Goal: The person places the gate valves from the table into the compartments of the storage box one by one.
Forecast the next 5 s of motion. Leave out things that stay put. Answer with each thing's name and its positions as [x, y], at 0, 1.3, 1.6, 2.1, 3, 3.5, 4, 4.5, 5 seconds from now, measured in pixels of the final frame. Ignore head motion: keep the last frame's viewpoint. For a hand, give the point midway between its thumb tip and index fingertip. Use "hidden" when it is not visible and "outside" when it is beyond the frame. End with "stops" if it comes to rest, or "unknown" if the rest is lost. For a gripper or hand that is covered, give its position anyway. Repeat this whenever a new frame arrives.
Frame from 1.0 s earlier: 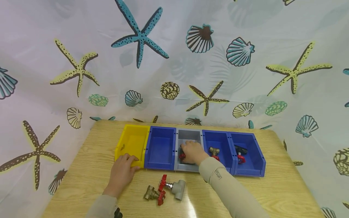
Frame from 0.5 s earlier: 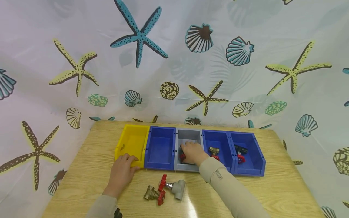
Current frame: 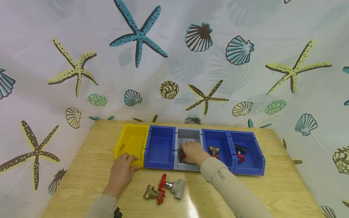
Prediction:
right hand: [183, 152] [193, 155] [199, 157] [210, 162] [232, 157] [251, 155] [260, 154] stops

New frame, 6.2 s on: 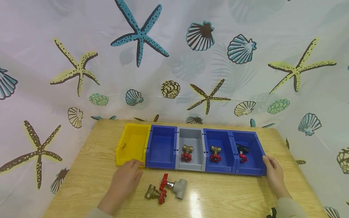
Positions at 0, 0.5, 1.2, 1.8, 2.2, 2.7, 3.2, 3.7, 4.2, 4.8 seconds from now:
brass gate valve with red handwheel: [156, 193] [156, 193] [155, 194] [156, 194] [155, 195] [154, 198] [153, 199] [154, 191] [155, 176] [156, 167]
left hand: [145, 166] [153, 179] [157, 190] [158, 191] [157, 193] [156, 196] [155, 196] [156, 187] [157, 173] [159, 164]

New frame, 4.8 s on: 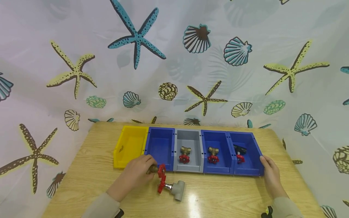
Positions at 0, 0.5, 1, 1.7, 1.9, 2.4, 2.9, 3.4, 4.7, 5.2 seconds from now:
brass gate valve with red handwheel: [154, 169] [156, 162] [158, 157] [159, 156] stops
left hand: [157, 166] [158, 160] [161, 156] [161, 154] [161, 153] [163, 154] [163, 154] [165, 151] [174, 168] [178, 177]

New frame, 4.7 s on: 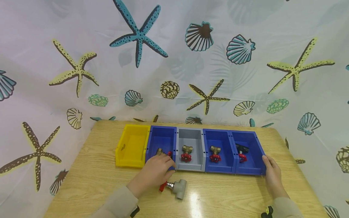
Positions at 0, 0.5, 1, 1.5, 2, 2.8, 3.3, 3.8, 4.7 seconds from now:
gray plastic valve with red handwheel: [174, 187] [174, 187] [174, 187] [175, 187] [175, 187] [175, 187] [175, 187] [172, 188] [156, 189]
left hand: [176, 167] [180, 176] [181, 181] [179, 181] [178, 183] [177, 184] [177, 183] [174, 183] [159, 184]

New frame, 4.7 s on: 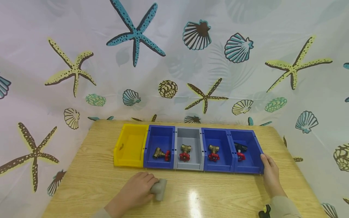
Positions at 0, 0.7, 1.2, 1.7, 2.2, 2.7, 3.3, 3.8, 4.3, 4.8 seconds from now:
gray plastic valve with red handwheel: [154, 188] [142, 181] [136, 169] [133, 161] [129, 156] [130, 151] [131, 148] stops
left hand: [158, 183] [147, 176] [141, 166] [138, 158] [134, 154] [135, 149] [136, 147] stops

